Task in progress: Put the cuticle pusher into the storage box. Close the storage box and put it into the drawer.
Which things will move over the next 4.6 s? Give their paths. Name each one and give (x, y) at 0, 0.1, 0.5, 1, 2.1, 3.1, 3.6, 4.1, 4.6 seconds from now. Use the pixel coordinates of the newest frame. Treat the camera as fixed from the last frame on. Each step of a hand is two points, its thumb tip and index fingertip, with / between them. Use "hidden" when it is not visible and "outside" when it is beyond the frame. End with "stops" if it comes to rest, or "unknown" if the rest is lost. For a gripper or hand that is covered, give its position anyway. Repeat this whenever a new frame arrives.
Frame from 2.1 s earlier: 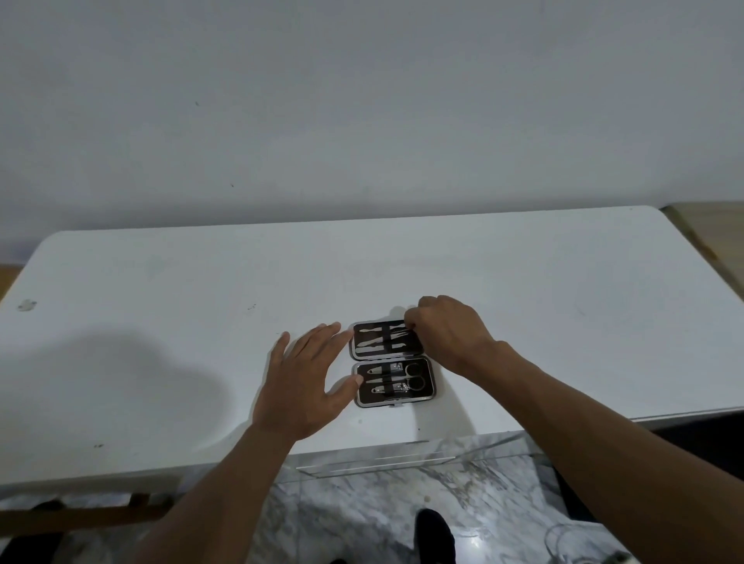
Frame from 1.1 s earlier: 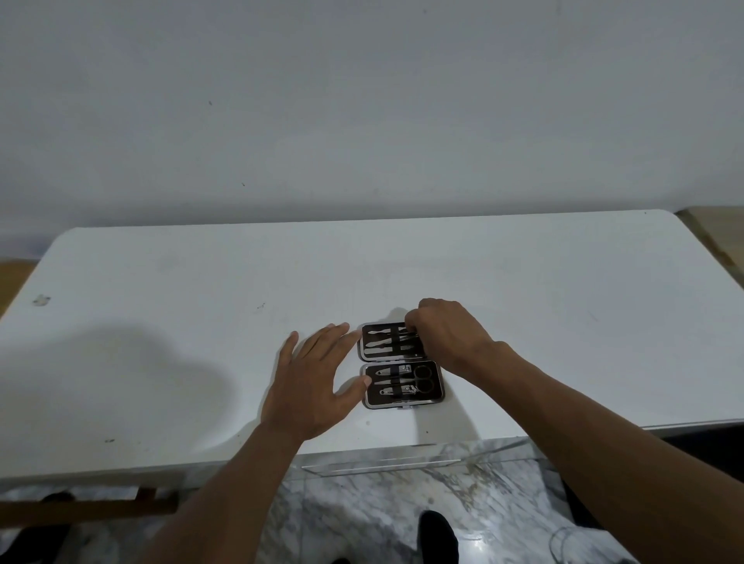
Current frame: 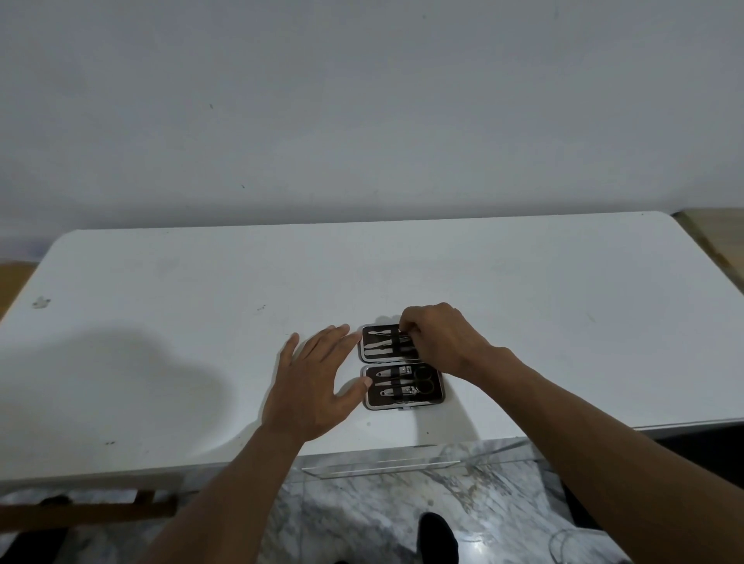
white drawer: (384, 458) (384, 458) (384, 458) (384, 458) (384, 458) (384, 458) (384, 458) (384, 458) (404, 463)
left hand: (364, 374)/(356, 330) (364, 375)/(356, 330) (364, 374)/(355, 330) (369, 374)/(365, 344) (357, 367)/(361, 339) (374, 387)/(367, 371) (370, 393)/(366, 373) (360, 520)/(360, 478) (373, 506)/(355, 443)
right hand: (422, 328)/(403, 331) (422, 328)/(404, 332) (439, 342)/(426, 334) (447, 375)/(431, 369) (429, 353)/(432, 322) (431, 384)/(433, 383) (437, 392)/(429, 366) (440, 498)/(435, 455) (422, 491)/(427, 433)

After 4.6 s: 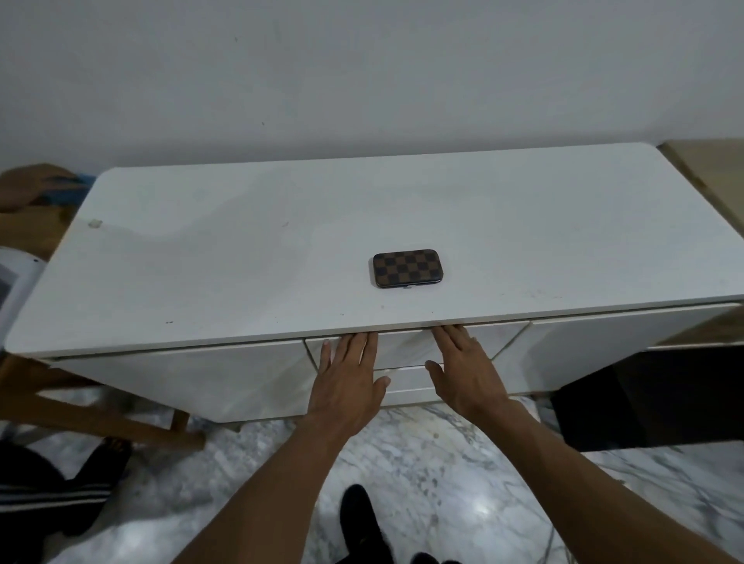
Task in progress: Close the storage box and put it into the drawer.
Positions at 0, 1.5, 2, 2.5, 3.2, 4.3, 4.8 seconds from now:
brown checkered manicure storage box: (407, 269) (407, 269) (407, 269) (403, 269) (423, 296) (409, 374) (406, 371)
white drawer: (413, 348) (430, 411) (425, 415) stops
left hand: (388, 371)/(372, 325) (416, 513)/(384, 457) (373, 380)/(347, 341) (375, 311)/(359, 281) (372, 309)/(356, 275) (375, 313)/(355, 282) (372, 314)/(354, 284)
right hand: (428, 360)/(432, 317) (454, 503)/(467, 450) (436, 364)/(434, 345) (411, 288)/(406, 248) (419, 318)/(424, 284) (404, 393)/(407, 354) (406, 390)/(405, 351)

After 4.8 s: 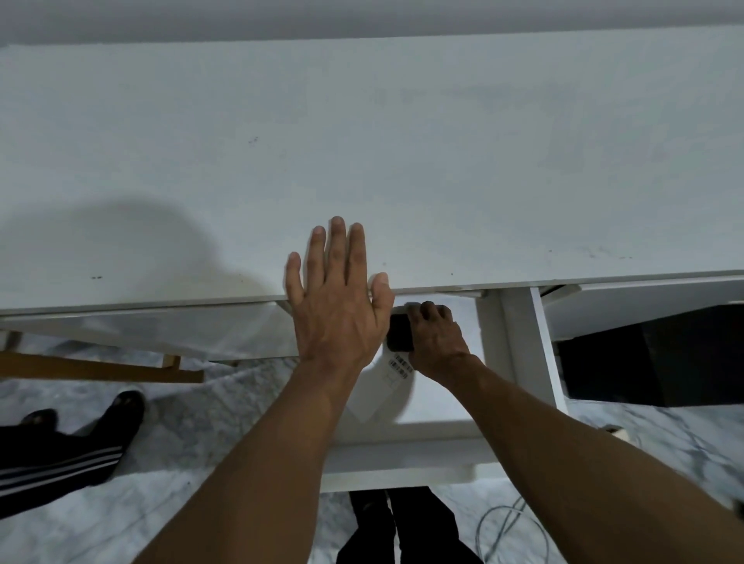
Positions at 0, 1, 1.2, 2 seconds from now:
brown checkered manicure storage box: (412, 331) (429, 376) stops
white drawer: (428, 395) (444, 431) (448, 444) (439, 364)
left hand: (372, 274)/(348, 230) (391, 548)/(368, 475) outside/(373, 502) (396, 447)/(372, 375)
right hand: (410, 354)/(411, 308) (477, 507)/(484, 456) (485, 563)/(502, 484) (482, 442)/(492, 366)

